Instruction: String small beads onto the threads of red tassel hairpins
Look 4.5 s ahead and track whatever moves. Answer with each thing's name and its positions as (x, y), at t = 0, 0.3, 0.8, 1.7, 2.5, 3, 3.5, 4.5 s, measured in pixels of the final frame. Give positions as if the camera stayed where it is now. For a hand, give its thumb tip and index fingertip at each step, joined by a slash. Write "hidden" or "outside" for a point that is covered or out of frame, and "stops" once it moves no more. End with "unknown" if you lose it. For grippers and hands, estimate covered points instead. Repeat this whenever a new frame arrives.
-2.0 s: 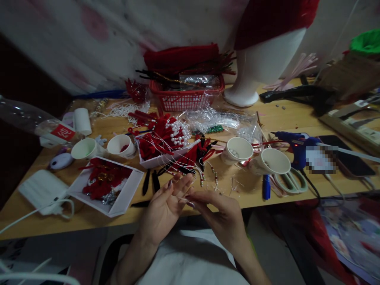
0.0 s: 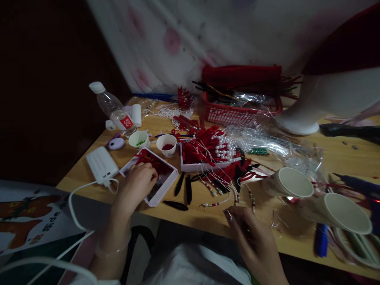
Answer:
white thread strung with small beads: (252, 201) (255, 205) (260, 207) (261, 209) (260, 209) (260, 208) (262, 209) (265, 212)
left hand: (154, 176)/(156, 181) (154, 172)/(155, 175) (218, 197)/(215, 208) (236, 210)/(231, 211) (233, 216)/(235, 222) (231, 215)/(229, 217) (235, 217)/(230, 219) (226, 219)/(229, 224)
right hand: (227, 216)/(225, 218) (233, 217)/(228, 215) (237, 221)/(230, 220) (237, 220)/(230, 230) (234, 225)/(226, 230) (233, 227)/(222, 224) (232, 228)/(222, 223) (243, 229)/(234, 228)

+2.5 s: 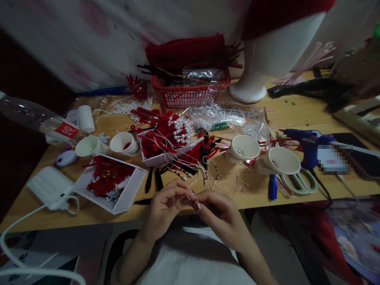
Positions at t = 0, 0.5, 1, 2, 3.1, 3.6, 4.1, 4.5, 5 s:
white thread strung with small beads: (215, 180) (216, 180) (217, 180) (218, 182) (215, 196) (237, 206) (233, 200) (227, 196) (221, 193)
left hand: (190, 196)/(195, 200) (189, 195)/(190, 197) (191, 196)/(190, 198) (188, 199)/(191, 203) (190, 188)/(190, 190) (192, 213)/(194, 215) (116, 193)/(116, 185) (102, 187)/(107, 184) (126, 178)/(130, 179)
right hand: (193, 203)/(189, 210) (194, 204)/(185, 206) (195, 206)/(185, 205) (195, 206)/(194, 205) (225, 190)/(221, 181) (199, 221)/(197, 223) (196, 216)/(195, 221) (185, 208)/(183, 210) (186, 202)/(186, 204)

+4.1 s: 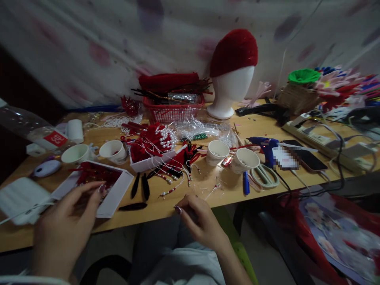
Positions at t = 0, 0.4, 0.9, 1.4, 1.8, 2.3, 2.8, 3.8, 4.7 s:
white thread strung with small beads: (211, 192) (205, 189) (201, 188) (207, 188) (211, 189) (208, 192) (207, 193) (214, 196) (212, 196)
left hand: (101, 192)/(101, 186) (87, 189)/(92, 187) (111, 184)/(115, 186) (111, 184)/(115, 186) (108, 190)/(114, 192) (100, 183)/(108, 184) (107, 184)/(111, 187) (103, 216)/(104, 233) (158, 211)/(160, 208)
right hand: (179, 210)/(179, 216) (170, 205)/(168, 209) (171, 201)/(171, 205) (170, 203)/(169, 208) (170, 205)/(168, 209) (170, 204)/(170, 208) (170, 205)/(170, 208) (167, 208)/(167, 205) (171, 210)/(168, 211)

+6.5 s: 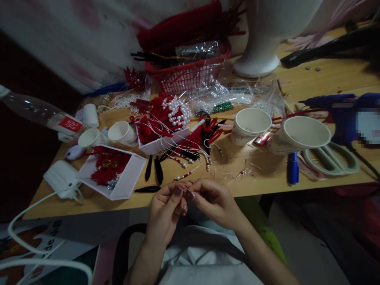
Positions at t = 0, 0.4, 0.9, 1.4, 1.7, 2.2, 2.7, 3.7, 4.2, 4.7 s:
white thread strung with small beads: (236, 177) (239, 177) (240, 176) (242, 176) (244, 175) (246, 172) (201, 167) (222, 169) (210, 167) (213, 166)
left hand: (184, 188)/(184, 188) (187, 188)/(185, 187) (187, 189)/(185, 187) (191, 195)/(185, 195) (193, 194)/(185, 194) (190, 184)/(184, 193) (158, 168)/(157, 173) (148, 180)/(153, 185) (120, 169)/(127, 172) (123, 168)/(129, 172)
right hand: (188, 194)/(187, 202) (190, 194)/(188, 204) (190, 193)/(182, 199) (193, 196)/(186, 200) (194, 194)/(185, 196) (195, 193)/(188, 191) (239, 163)/(237, 164) (190, 190)/(187, 196) (183, 183)/(180, 186) (185, 183)/(182, 188)

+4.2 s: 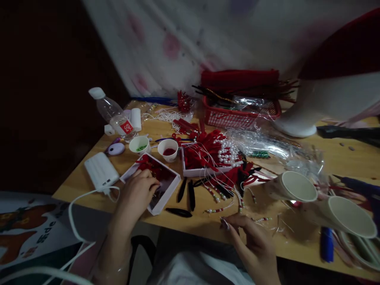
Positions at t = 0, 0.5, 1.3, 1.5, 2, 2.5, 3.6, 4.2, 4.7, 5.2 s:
white thread strung with small beads: (259, 221) (262, 221) (260, 217) (262, 217) (272, 219) (279, 221) (278, 221) (274, 222) (268, 222) (238, 209)
left hand: (157, 183)/(160, 186) (159, 182)/(160, 186) (161, 181)/(165, 186) (161, 180)/(163, 186) (205, 195)/(207, 207) (233, 204)/(229, 223) (240, 217)/(231, 236) (239, 219)/(225, 236) (223, 208)/(216, 224) (217, 210)/(212, 226)
right hand: (225, 225)/(222, 227) (228, 226)/(224, 229) (221, 223)/(215, 222) (222, 222)/(217, 222) (234, 220)/(230, 219) (241, 229)/(241, 238) (245, 231)/(244, 239) (241, 236)/(240, 241) (244, 230)/(240, 230) (267, 222)/(265, 219)

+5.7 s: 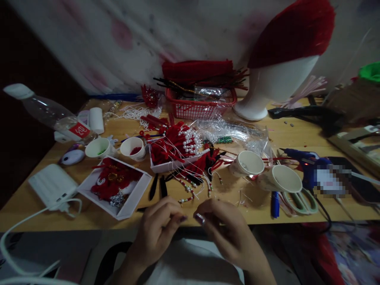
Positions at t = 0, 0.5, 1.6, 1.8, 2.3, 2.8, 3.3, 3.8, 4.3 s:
white thread strung with small beads: (213, 198) hidden (186, 200) (192, 201) (196, 206) (195, 206) (221, 203) (221, 201) (198, 193)
left hand: (178, 210)/(181, 219) (125, 184)/(130, 185) (176, 189)/(173, 209) (181, 189)/(178, 209) (186, 195)/(183, 220) (190, 198)/(186, 219) (194, 199)/(185, 220) (194, 201)/(187, 219) (171, 188)/(170, 207)

